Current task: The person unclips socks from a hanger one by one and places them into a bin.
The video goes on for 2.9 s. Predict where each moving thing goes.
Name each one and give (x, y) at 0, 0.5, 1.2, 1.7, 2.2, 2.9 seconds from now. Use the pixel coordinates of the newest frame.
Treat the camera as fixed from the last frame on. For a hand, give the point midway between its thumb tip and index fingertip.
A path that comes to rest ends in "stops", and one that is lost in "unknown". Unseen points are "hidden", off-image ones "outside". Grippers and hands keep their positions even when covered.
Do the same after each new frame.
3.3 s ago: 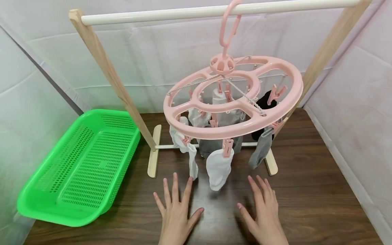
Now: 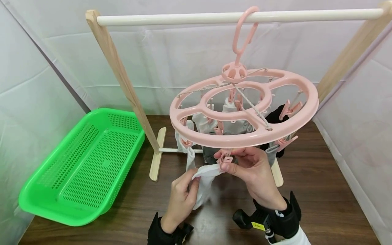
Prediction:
white sock: (205, 182) (196, 183) (180, 179) (177, 179) (176, 181) (167, 171)
left hand: (204, 172) (194, 171) (179, 169) (176, 169) (177, 170) (165, 167)
right hand: (223, 160) (224, 158) (222, 155) (222, 162) (226, 176) (226, 193)

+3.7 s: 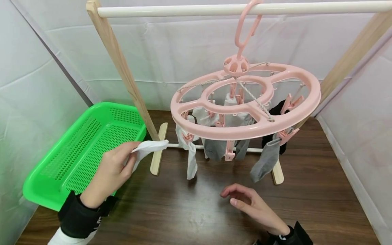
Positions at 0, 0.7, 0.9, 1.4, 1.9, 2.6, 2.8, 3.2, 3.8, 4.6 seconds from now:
white sock: (146, 150) (116, 148) (109, 148) (100, 150) (102, 145) (117, 154) stops
left hand: (143, 149) (121, 142) (115, 141) (105, 141) (105, 140) (142, 145) (156, 147) (170, 142) (181, 144) (193, 148)
right hand: (228, 193) (226, 196) (228, 197) (229, 199) (230, 199) (231, 196) (228, 189) (223, 172) (214, 154) (205, 141)

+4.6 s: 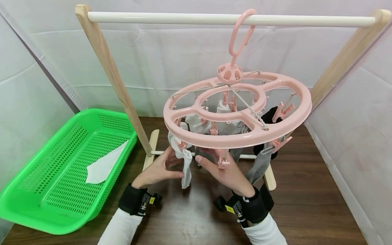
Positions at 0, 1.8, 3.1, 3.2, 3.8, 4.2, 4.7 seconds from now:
white sock: (186, 167) (186, 170) (172, 170) (170, 169) (163, 161) (154, 157) (134, 154)
left hand: (186, 155) (187, 167) (173, 169) (170, 168) (163, 162) (152, 154) (133, 151)
right hand: (199, 148) (199, 136) (214, 128) (201, 136) (201, 146) (203, 150) (205, 153)

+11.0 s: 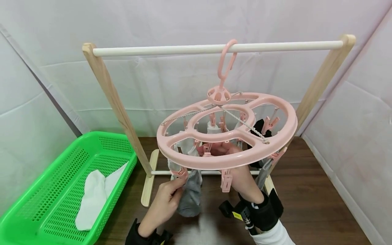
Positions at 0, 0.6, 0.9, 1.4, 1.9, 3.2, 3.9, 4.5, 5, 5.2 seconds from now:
gray sock: (190, 195) (175, 197) (171, 197) (160, 195) (143, 188) (69, 183) (87, 198) stops
left hand: (186, 186) (172, 189) (168, 191) (158, 186) (140, 178) (60, 177) (44, 167) (59, 169) (86, 171) (96, 172)

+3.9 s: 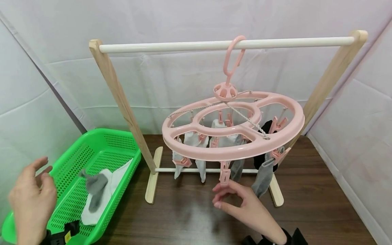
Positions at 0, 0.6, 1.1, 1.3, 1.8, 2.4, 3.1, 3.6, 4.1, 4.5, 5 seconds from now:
gray sock: (264, 176) (264, 176) (264, 176) (264, 176) (264, 176) (264, 176) (264, 176) (262, 202) (249, 201) (236, 202) (229, 205)
pink round clip hanger: (232, 124) (232, 124) (232, 124) (232, 124) (232, 124) (232, 124) (233, 124) (233, 125) (230, 125) (228, 125) (224, 124)
left hand: (50, 163) (65, 165) (92, 167) (102, 169) (128, 177) (145, 182) (173, 187) (194, 192) (217, 194) (231, 193) (234, 189)
right hand: (216, 193) (245, 190) (274, 178) (279, 173) (287, 156) (279, 146) (279, 150) (271, 161) (257, 167) (246, 168) (234, 173)

